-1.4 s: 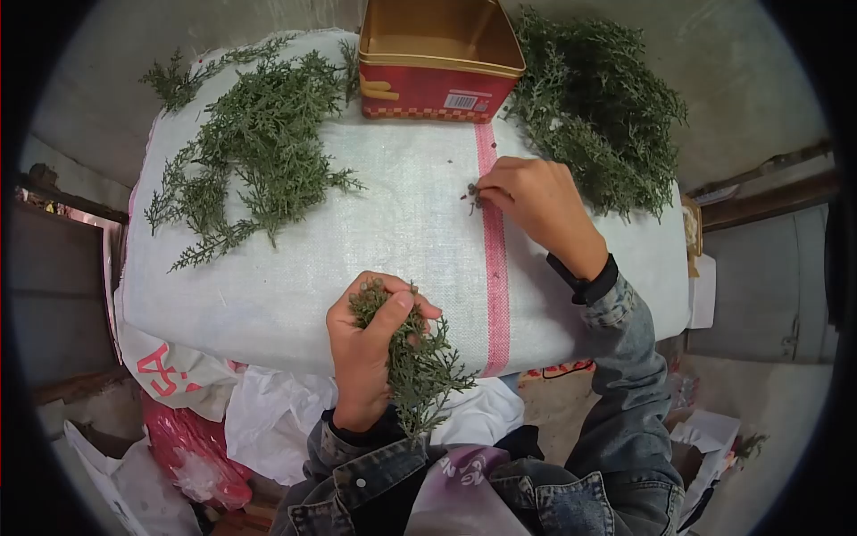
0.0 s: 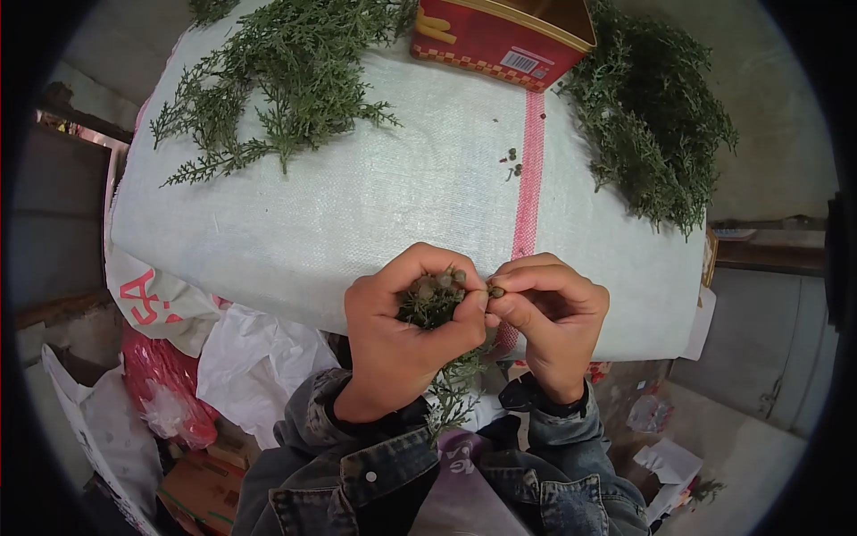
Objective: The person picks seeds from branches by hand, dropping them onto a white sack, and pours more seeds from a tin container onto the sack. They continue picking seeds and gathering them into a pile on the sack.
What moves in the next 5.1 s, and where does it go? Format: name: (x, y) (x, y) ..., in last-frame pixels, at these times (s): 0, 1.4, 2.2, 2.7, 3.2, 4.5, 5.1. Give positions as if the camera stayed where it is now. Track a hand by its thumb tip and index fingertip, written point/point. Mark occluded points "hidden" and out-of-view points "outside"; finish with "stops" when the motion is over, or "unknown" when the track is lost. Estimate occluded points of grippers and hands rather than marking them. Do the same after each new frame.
cypress sprig with seeds: (445, 335) (450, 323) (461, 317) (456, 314) (459, 314) (519, 338) (517, 322)
left hand: (478, 299)/(473, 282) (473, 266)/(468, 260) (473, 264)/(466, 252) (473, 262)/(470, 259) (471, 259)/(469, 257) (511, 295)/(511, 278) (508, 287)/(512, 259)

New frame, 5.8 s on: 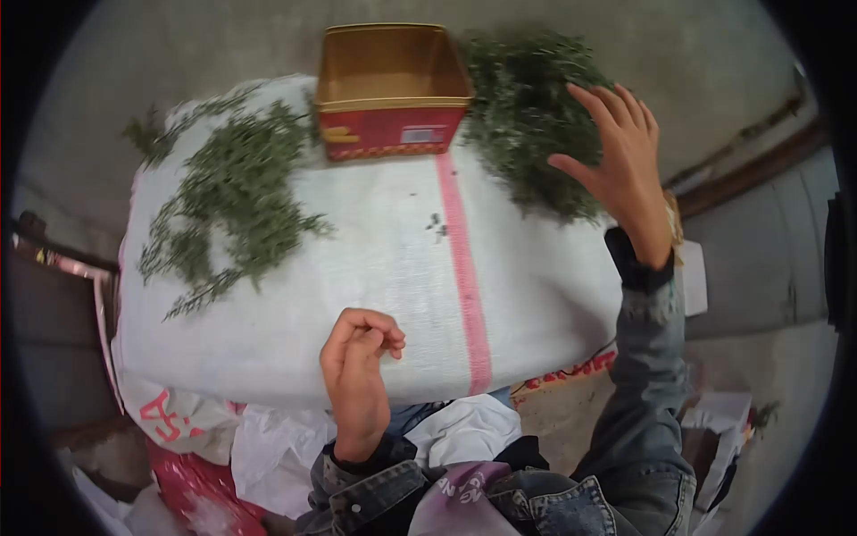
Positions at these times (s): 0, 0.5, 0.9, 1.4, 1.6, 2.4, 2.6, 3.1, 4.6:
red and gold tin: (391, 91) (391, 91) (391, 91) (391, 91) (391, 91) (384, 93) (401, 80) (436, 94) (428, 142)
bushy cypress branch: (252, 154) (252, 154) (256, 189) (270, 248) stops
heap of small round seeds: hidden hidden hidden hidden hidden (378, 150) (398, 128) (437, 115) (432, 188)
left hand: (376, 335)/(387, 329) (339, 343)/(345, 325) (326, 331)/(286, 275) (288, 326)/(279, 277) (306, 330)/(289, 289) (339, 350)/(305, 300) (337, 348)/(306, 300) (331, 347)/(302, 300) (338, 344)/(303, 301)
right hand: (565, 151)/(572, 91) (291, 211)/(264, 180) (278, 212)/(257, 195) (366, 147)/(350, 106) (469, 70)/(504, 40) (481, 93)/(450, 64) (507, 91)/(480, 42) (549, 101)/(527, 41) (532, 154)/(539, 102)

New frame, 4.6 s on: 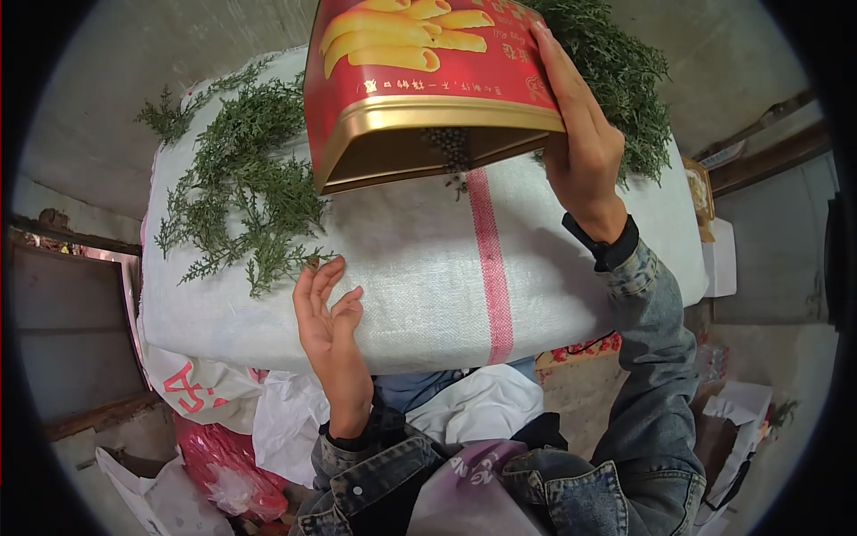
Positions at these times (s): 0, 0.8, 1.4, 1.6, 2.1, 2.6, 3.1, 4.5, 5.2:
red and gold tin: (431, 87) (431, 87) (426, 93) (429, 83) (420, 35) (409, 33) (403, 34) (420, 71) (418, 86)
heap of small round seeds: (449, 145) (452, 172) (457, 184) stops
left hand: (349, 304)/(316, 262) (393, 310)/(358, 293) (414, 313)/(390, 334) stops
right hand: (548, 101)/(547, 42) (551, 104)/(545, 48) (546, 99)/(543, 49) (553, 86)/(540, 37) (524, 23)/outside (508, 40)/(484, 27) (493, 53)/(481, 34) (503, 65)/(491, 60) (583, 273)/(578, 250)

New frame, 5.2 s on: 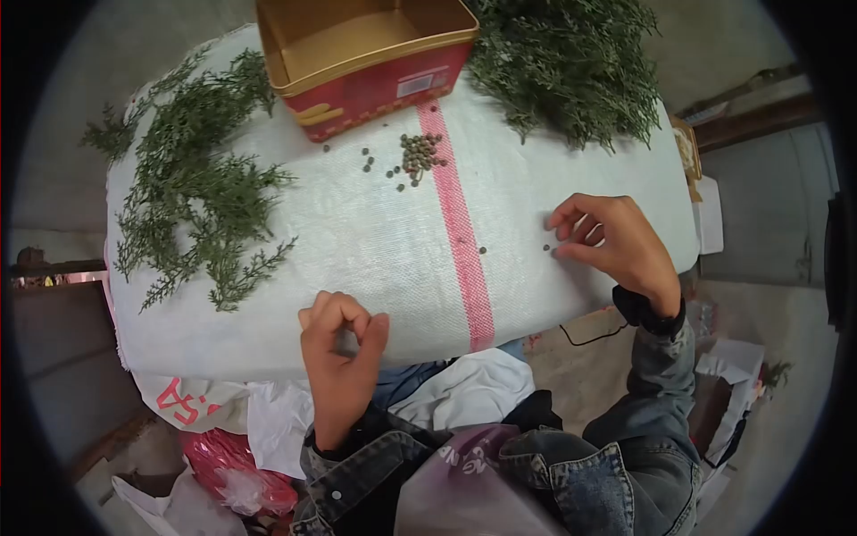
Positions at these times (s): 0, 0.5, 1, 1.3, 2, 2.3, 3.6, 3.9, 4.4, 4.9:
small thin cypress sprig: (262, 267) (262, 267) (262, 267) (262, 267) (262, 267) (279, 301) (355, 298) (361, 295) (377, 298) (375, 303)
small round seed: (546, 248) (506, 252) hidden hidden hidden hidden hidden hidden hidden hidden
small round seed: (482, 251) (482, 251) (466, 244) hidden hidden hidden hidden hidden hidden hidden
left hand: (379, 321)/(362, 341) (386, 319)/(367, 337) (375, 325)/(360, 338) (383, 330)/(363, 343) (373, 348)/(342, 361) (269, 355)/(245, 364) (359, 278)/(357, 271) (364, 270)/(359, 265) (362, 269)/(375, 268) (376, 270)/(379, 276)
right hand: (569, 254)/(562, 227) (518, 266)/(511, 239) (477, 248)/(480, 235) (443, 180)/(451, 164) (268, 274)/(256, 259) (293, 290)/(277, 278) (406, 232)/(390, 227) (400, 247)/(383, 237) (395, 259)/(376, 242) (398, 265)/(385, 249)

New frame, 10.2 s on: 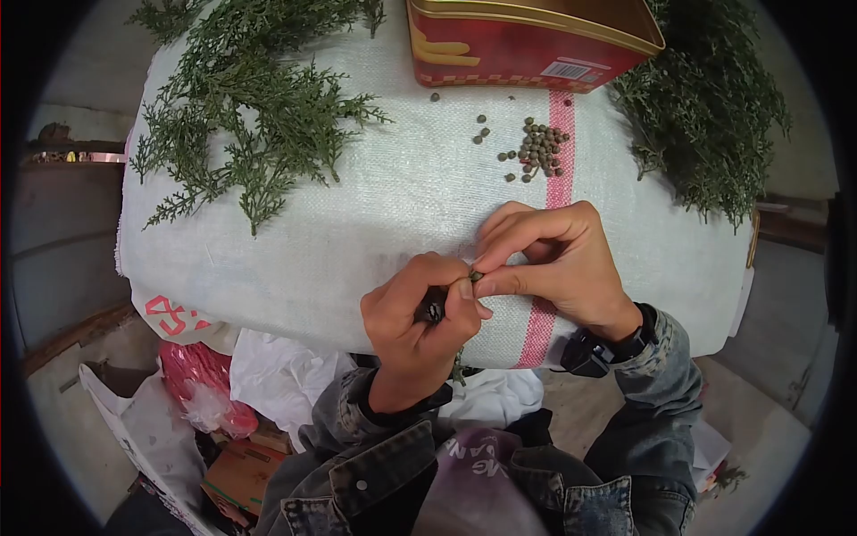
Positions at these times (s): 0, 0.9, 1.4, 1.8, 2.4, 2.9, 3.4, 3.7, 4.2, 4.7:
small thin cypress sprig: (433, 306) (450, 301) (449, 281) (437, 291) stops
left hand: (464, 283)/(466, 282) (468, 262)/(478, 267) (469, 263)/(465, 250) (466, 270)/(461, 261) (462, 281)/(461, 269) (465, 280)/(464, 268) (470, 272)/(466, 261) (464, 270)/(460, 262) stops
right hand: (486, 290)/(477, 265) (499, 282)/(491, 258) (503, 273)/(494, 246) (498, 282)/(490, 261) (494, 286)/(487, 266) stops

